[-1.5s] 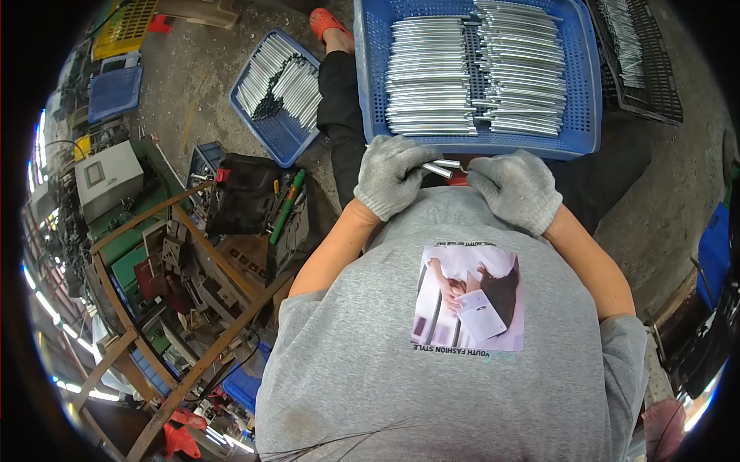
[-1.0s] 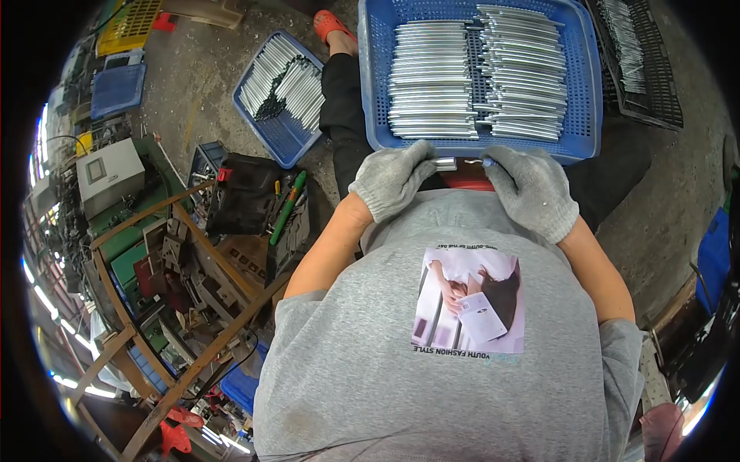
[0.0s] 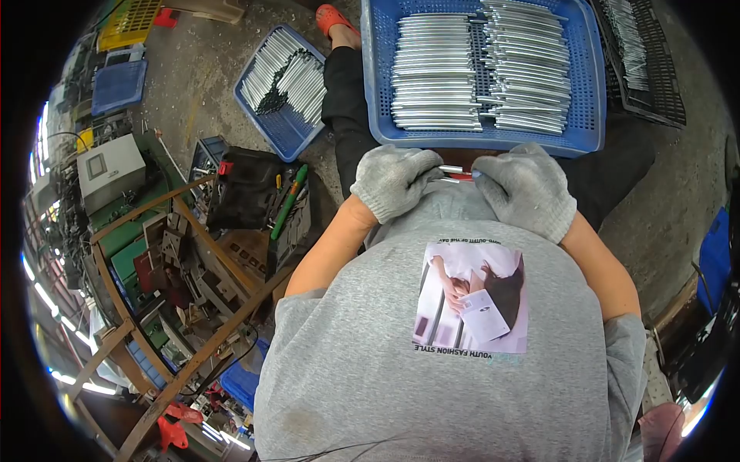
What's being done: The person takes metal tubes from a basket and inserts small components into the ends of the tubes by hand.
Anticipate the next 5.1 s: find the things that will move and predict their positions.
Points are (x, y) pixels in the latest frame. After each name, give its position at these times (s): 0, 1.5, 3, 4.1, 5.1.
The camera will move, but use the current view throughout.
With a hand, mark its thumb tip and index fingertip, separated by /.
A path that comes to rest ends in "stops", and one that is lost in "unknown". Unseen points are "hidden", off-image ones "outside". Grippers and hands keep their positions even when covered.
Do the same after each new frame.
bunch of silver metal tubes: (446, 171) (454, 122) (448, 159) (445, 157) (448, 119)
small blue-handled deburring tool: (475, 174) (508, 154) (491, 159) (483, 156) (505, 150)
left hand: (435, 173)/(437, 163) (453, 128)/(445, 120) (440, 161)/(454, 146) (434, 158)/(448, 140) (437, 125)/(452, 108)
right hand: (484, 179)/(482, 173) (514, 161)/(513, 154) (499, 164)/(497, 157) (493, 164)/(488, 160) (511, 157)/(513, 153)

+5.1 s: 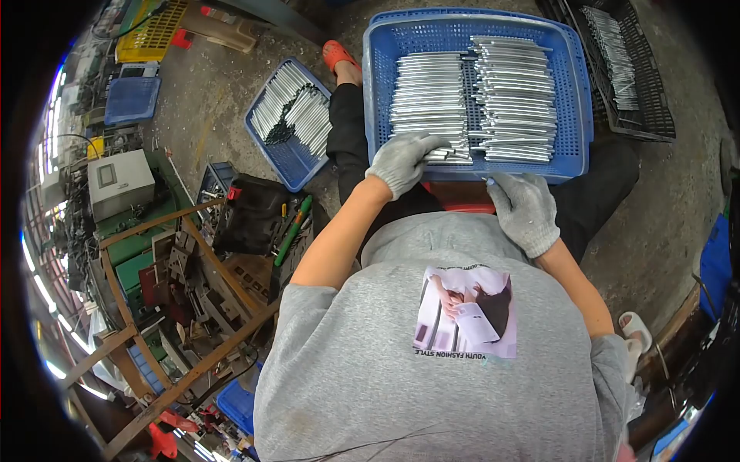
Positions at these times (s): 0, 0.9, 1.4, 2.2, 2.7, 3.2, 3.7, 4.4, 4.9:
bunch of silver metal tubes: (439, 154) (434, 188) (432, 190) (440, 146) (442, 150) (428, 177) (433, 189) (432, 193) (424, 146)
small blue-handled deburring tool: (489, 180) (471, 198) (472, 192) (486, 183) (488, 182) (481, 188) (476, 194) (476, 186) (487, 177)
left hand: (429, 160)/(442, 144) (430, 188)/(442, 175) (428, 191)/(439, 177) (425, 158)/(429, 146) (420, 158)/(431, 148) (422, 185)/(437, 171) (431, 191)/(441, 177) (427, 191)/(438, 178) (424, 160)/(427, 151)
right hand: (495, 187)/(496, 183) (481, 198)/(479, 192) (478, 196)/(479, 198) (492, 188)/(492, 181) (494, 187)/(495, 186) (488, 191)/(487, 189) (485, 197)/(483, 189) (482, 194)/(481, 191) (492, 183)/(492, 180)

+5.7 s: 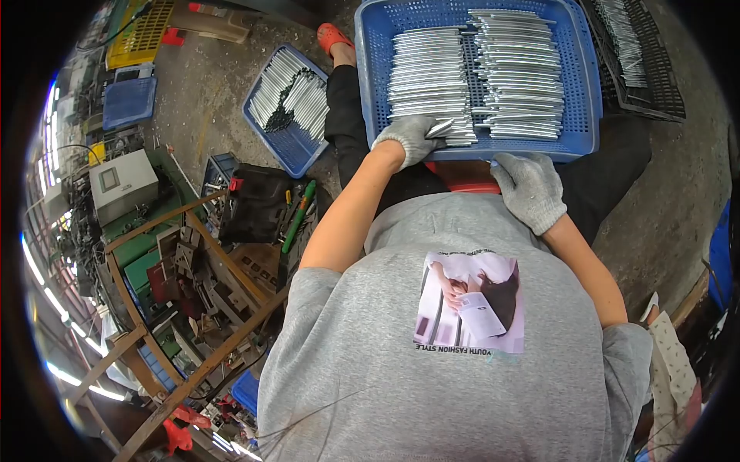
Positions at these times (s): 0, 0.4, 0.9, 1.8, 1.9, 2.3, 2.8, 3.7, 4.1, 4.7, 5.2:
bunch of silver metal tubes: (439, 128) (438, 132) (432, 140) (434, 162) (434, 162) (431, 162) (444, 128) (436, 135) (433, 147) (437, 163) (434, 166)
small blue-handled deburring tool: (494, 163) (494, 157) (486, 159) (480, 169) (481, 168) (478, 172) (495, 153) (494, 158) (488, 163) (482, 165) (480, 161)
left hand: (433, 144)/(435, 136) (431, 146)/(437, 138) (422, 149)/(433, 136) (431, 165)/(441, 151) (428, 165)/(442, 151) (430, 165)/(439, 151) (432, 137)/(435, 128) (438, 152)/(442, 144) (433, 156)/(437, 145) (426, 166)/(442, 153) (424, 169)/(441, 155)
right hand: (499, 167)/(501, 165) (500, 164)/(501, 158) (493, 165)/(493, 156) (487, 173)/(485, 171) (490, 170)/(488, 167) (486, 177)/(482, 175) (499, 158)/(499, 151) (500, 161)/(503, 161) (494, 165)/(493, 163) (490, 172)/(490, 171) (489, 168)/(491, 172)

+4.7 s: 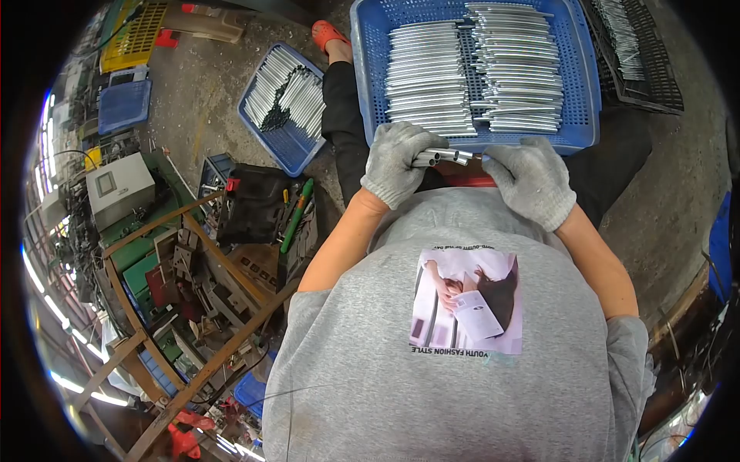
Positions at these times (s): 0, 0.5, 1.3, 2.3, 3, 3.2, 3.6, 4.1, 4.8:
bunch of silver metal tubes: (437, 157) (434, 161) (443, 119) (430, 135) (434, 150) (433, 153) (430, 153) (437, 124) (441, 116)
small blue-handled deburring tool: (483, 158) (481, 155) (494, 152) (489, 154) (482, 156) (483, 154) (482, 154) (492, 145) (494, 149)
left hand: (426, 161)/(442, 147) (424, 164)/(441, 149) (430, 131)/(426, 124) (426, 145)/(431, 135) (429, 157)/(442, 141) (433, 156)/(444, 143) (430, 158)/(442, 144) (425, 134)/(433, 124) (429, 135)/(432, 127)
right hand: (492, 166)/(491, 165) (490, 162)/(492, 166) (501, 158)/(501, 151) (496, 159)/(498, 159) (488, 165)/(491, 168) (491, 160)/(497, 168) (491, 160)/(490, 160) (499, 150)/(499, 143) (501, 154)/(505, 158)

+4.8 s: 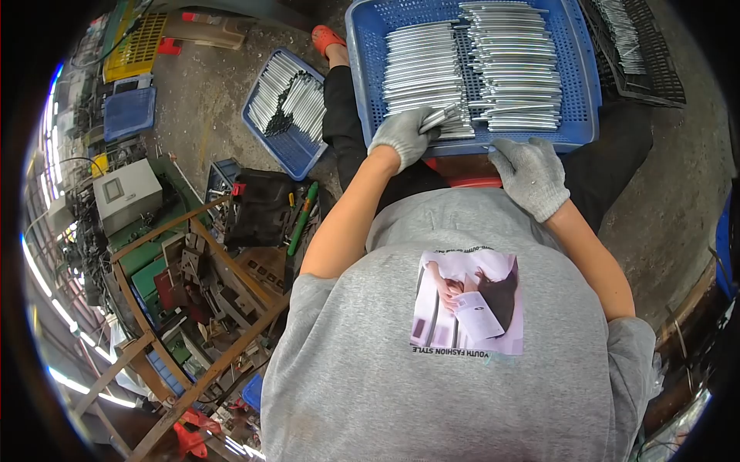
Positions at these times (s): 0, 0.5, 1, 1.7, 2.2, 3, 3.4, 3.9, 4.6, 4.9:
bunch of silver metal tubes: (438, 118) (428, 152) (433, 171) (428, 177) (427, 177) (428, 172) (430, 178) (431, 179) (451, 126) (528, 99)
small blue-handled deburring tool: (490, 149) (480, 160) (473, 169) (471, 164) (468, 174) (482, 158) (479, 161) (480, 156) (530, 161) (549, 177)
left hand: (426, 137)/(430, 129) (427, 161)/(434, 144) (433, 172)/(438, 155) (437, 180)/(438, 157) (436, 183)/(436, 160) (429, 174)/(442, 158) (446, 187)/(440, 156) (451, 190)/(445, 160) (453, 133)/(457, 115) (512, 109)/(512, 101)
right hand: (497, 154)/(502, 157) (486, 165)/(486, 156) (480, 173)/(480, 169) (483, 167)/(481, 167) (477, 174)/(477, 172) (489, 164)/(489, 156) (486, 173)/(484, 170) (485, 174)/(485, 173) (534, 167)/(524, 160) (551, 185)/(545, 177)

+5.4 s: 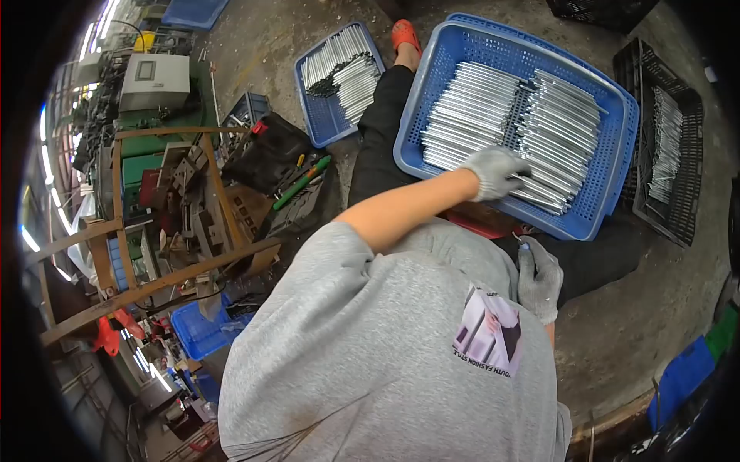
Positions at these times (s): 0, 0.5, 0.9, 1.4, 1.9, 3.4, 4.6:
small blue-handled deburring tool: (524, 245) (492, 223) (493, 207) (493, 205) (479, 208) (495, 209) (484, 211)
few silver metal tubes: hidden hidden (469, 176) (462, 187) (455, 201) (468, 168) (459, 195)
left hand: (518, 184)/(525, 174) (462, 171)/(458, 166) (470, 183)/(465, 180) (453, 186)/(458, 181) (447, 200)/(451, 193) (465, 174)/(462, 168) (452, 196)/(460, 187)
right hand: (521, 253)/(523, 241) (492, 230)/(494, 216) (493, 216)/(495, 204) (496, 214)/(498, 202) (484, 215)/(486, 206) (496, 215)/(498, 212) (486, 216)/(486, 215)

